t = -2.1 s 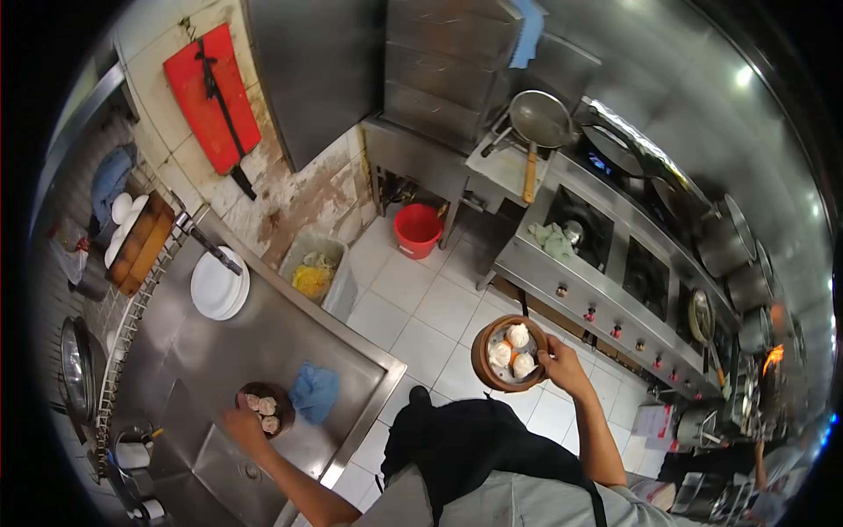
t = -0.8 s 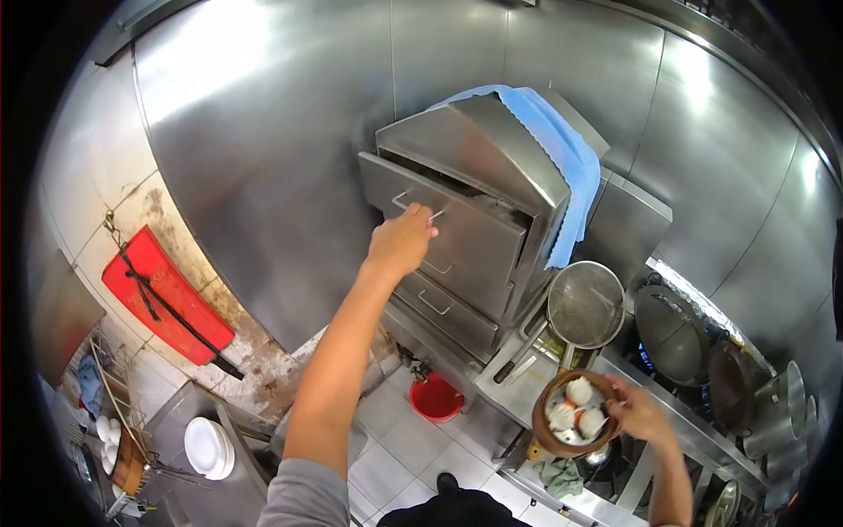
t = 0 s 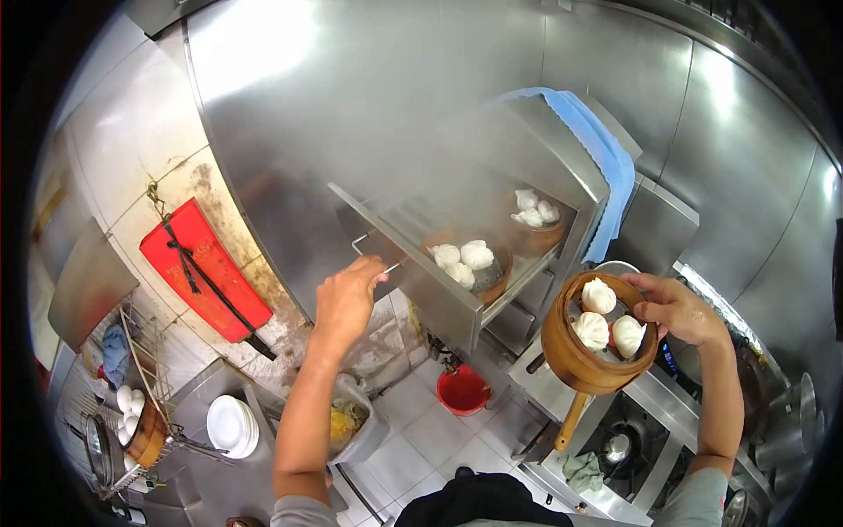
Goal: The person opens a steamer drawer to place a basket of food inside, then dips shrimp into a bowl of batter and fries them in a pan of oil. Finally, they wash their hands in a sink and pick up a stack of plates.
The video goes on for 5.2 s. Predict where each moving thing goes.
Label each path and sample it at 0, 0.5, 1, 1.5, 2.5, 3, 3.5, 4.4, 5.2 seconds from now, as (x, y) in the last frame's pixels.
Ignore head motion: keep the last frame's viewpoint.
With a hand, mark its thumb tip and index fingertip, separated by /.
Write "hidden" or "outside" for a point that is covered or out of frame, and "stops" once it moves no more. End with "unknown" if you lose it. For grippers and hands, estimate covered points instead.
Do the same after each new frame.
bamboo steamer basket with three white dumplings: (601, 331) (612, 382) (633, 398) (604, 370) (440, 280) stops
dark bamboo steamer basket with four pink dumplings: (244, 522) (244, 522) (244, 522) (244, 522) (244, 522) outside (302, 496) (457, 336) (478, 281)
top steel steamer drawer: (406, 266) (472, 225) (505, 190) stops
middle steel steamer drawer: (487, 262) (487, 262) (487, 262) (446, 290) (392, 324) (392, 324) (392, 324) (384, 330) (442, 281)
left hand: (381, 274)/(382, 272) (453, 212)/(460, 213) (453, 254)/(441, 254) (428, 287)/(433, 287) outside outside unknown
right hand: (639, 309)/(622, 280) (647, 366)/(635, 340) (661, 392)/(657, 370) (636, 357)/(628, 332) (445, 275)/(451, 277) (431, 361)/(432, 341) unknown

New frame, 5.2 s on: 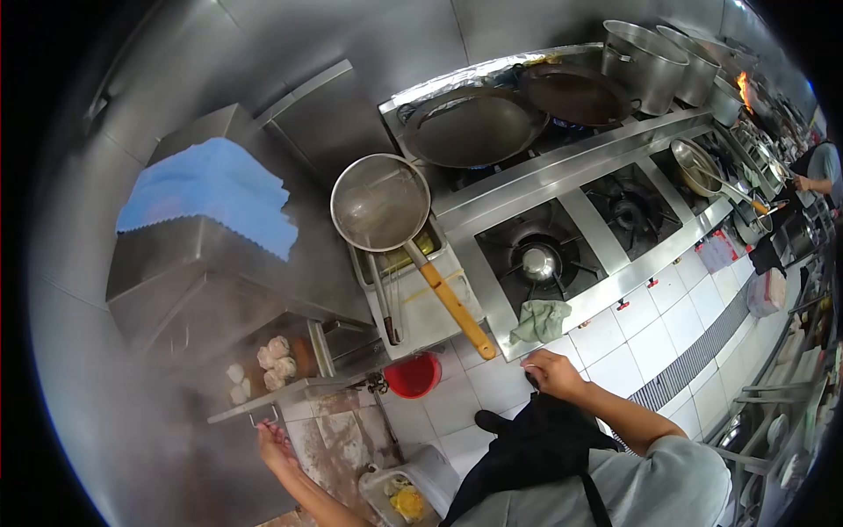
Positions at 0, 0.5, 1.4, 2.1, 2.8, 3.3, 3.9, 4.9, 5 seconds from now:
middle steel steamer drawer: (270, 402) (263, 348) (257, 345) stops
fine mesh skimmer with flat metal handle: hidden hidden hidden (385, 239) (369, 252) (326, 229) (335, 160) (306, 510) (348, 526)
wire strainer with wooden handle: (381, 203) (381, 203) (381, 203) (381, 203) (379, 190) (385, 186) (382, 196) (382, 185) (382, 185)
left hand: (256, 421)/(263, 418) (233, 365)/(242, 360) (574, 508)/(567, 506) (504, 394)/(489, 387) (448, 303)/(449, 301) (458, 288)/(452, 286) (455, 327)/(442, 324) (584, 506)/(577, 507) (595, 509)/(589, 510)
right hand: (528, 365)/(525, 362) (614, 327)/(610, 324) (440, 351)/(432, 356) (389, 295)/(385, 301) (406, 296)/(405, 299) (424, 293)/(423, 302) (418, 236)/(423, 240) (453, 498)/(442, 495) (445, 498)/(431, 494)

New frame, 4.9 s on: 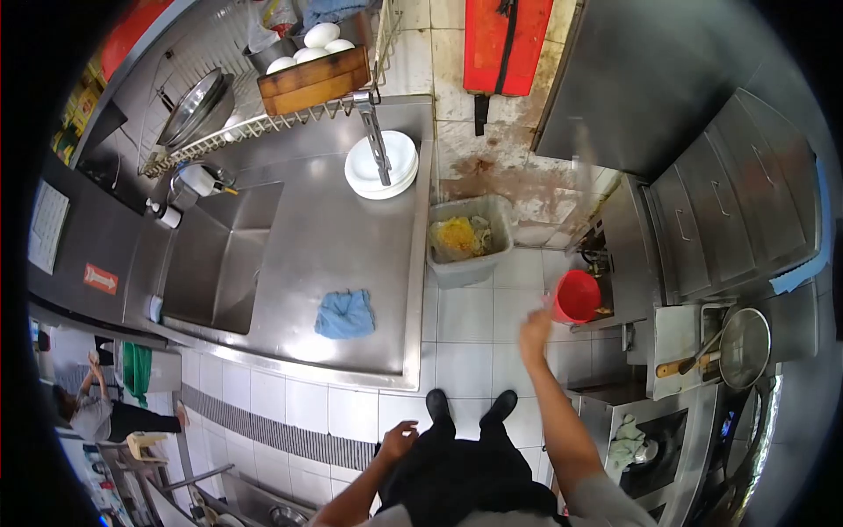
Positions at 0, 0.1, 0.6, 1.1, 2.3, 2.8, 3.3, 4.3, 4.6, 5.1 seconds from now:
fine mesh skimmer with flat metal handle: (584, 158) (511, 177) (690, 332) hidden hidden hidden hidden (745, 348) stops
bowl of batter: hidden hidden hidden outside outside outside outside (701, 514) (733, 472) (739, 449)
left hand: (416, 430)/(415, 420) (401, 437)/(399, 428) (370, 453)/(370, 452) (381, 470)/(376, 458) outside outside unknown
right hand: (533, 315)/(537, 304) (507, 296)/(514, 283) (589, 434)/(591, 424) (596, 359)/(594, 349) (429, 510)/(431, 505) (458, 526)/(456, 522) unknown

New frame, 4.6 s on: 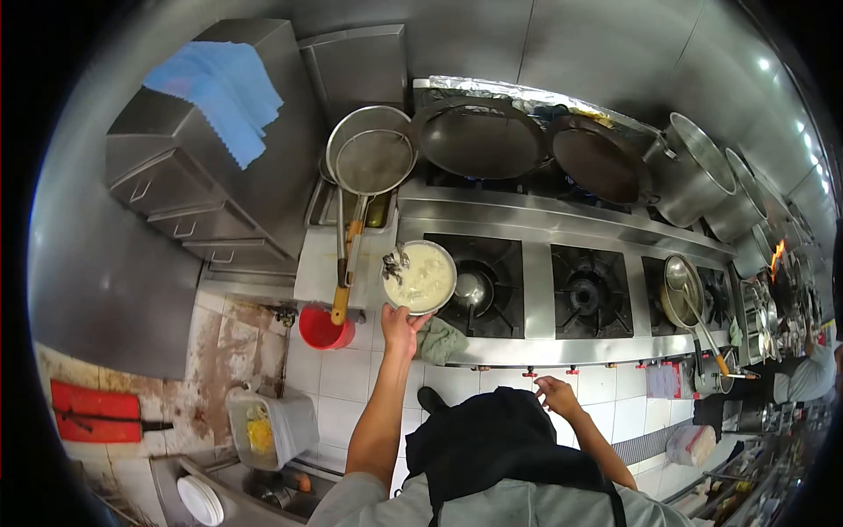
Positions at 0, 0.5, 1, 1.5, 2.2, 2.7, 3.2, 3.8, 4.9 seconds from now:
bowl of batter: (419, 277) (425, 220) (412, 220) (377, 221) (382, 226) (380, 218) (381, 222) (380, 214) (357, 238)
left hand: (409, 305)/(402, 299) (415, 270)/(411, 258) (416, 275)/(412, 265) (410, 266)/(407, 255) (409, 273)/(406, 262) (409, 274)/(405, 275) (411, 272)/(407, 264) (418, 256)/(414, 248) (412, 264)/(407, 261)
right hand: (539, 378)/(536, 381) (538, 349)/(534, 351) (490, 308)/(489, 302) (433, 261)/(430, 251) (435, 262)/(432, 255) (410, 234)/(404, 233) (420, 236)/(415, 235) (429, 231)/(421, 230) (428, 216)/(422, 215)

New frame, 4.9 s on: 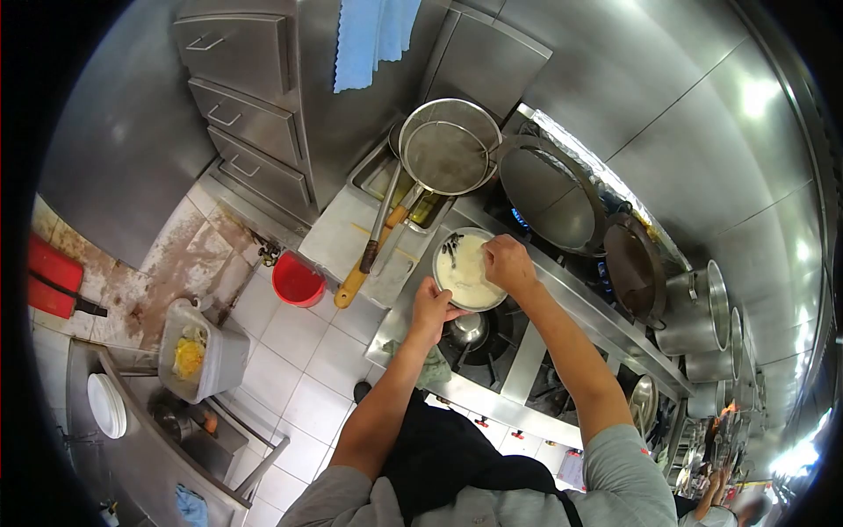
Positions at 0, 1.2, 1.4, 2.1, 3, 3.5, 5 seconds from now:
bowl of batter: (470, 270) (476, 265) (478, 265) (480, 268) (484, 263) (490, 254) (554, 215)
battered shrimp: hidden hidden (475, 258) (492, 253) (500, 254) (499, 247) (605, 164)
left hand: (452, 289)/(448, 283) (456, 285)/(451, 280) (459, 285)/(454, 278) (458, 288)/(454, 283) (464, 284)/(460, 277) (476, 275)/(473, 267) (540, 228)/(535, 223)
right hand: (491, 252)/(485, 248) (494, 246)/(486, 242) (484, 255)/(477, 251) (509, 236)/(502, 229) (512, 241)/(509, 236) (511, 246)/(502, 240) (624, 144)/(622, 139)

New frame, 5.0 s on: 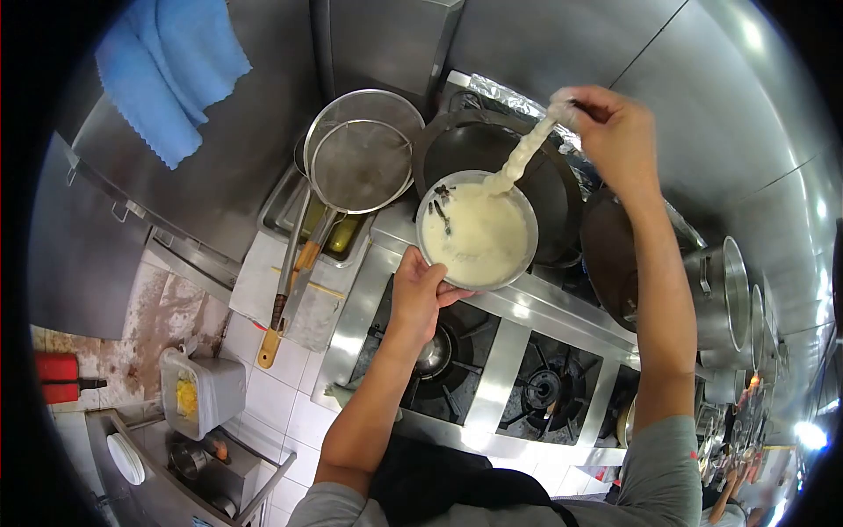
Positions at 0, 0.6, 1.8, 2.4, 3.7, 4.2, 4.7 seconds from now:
steel ladle with dark handle tip: (296, 237) (296, 237) (296, 237) (296, 237) (270, 174) (311, 226) (305, 235)
bowl of batter: (477, 231) (383, 302) (373, 301) stops
battered shrimp: (526, 149) (492, 167) stops
left hand: (446, 262)/(440, 254) (360, 335)/(354, 323) (352, 323)/(350, 318) (288, 290)/(260, 269) (268, 237)/(265, 223) (307, 285)/(282, 247) (319, 305)/(289, 251)
right hand: (561, 105)/(558, 96) (519, 132)/(516, 126) (354, 303)/(363, 296) (358, 296)/(362, 292) (370, 302)/(372, 294) (369, 299)/(370, 290) (372, 291)/(373, 286)

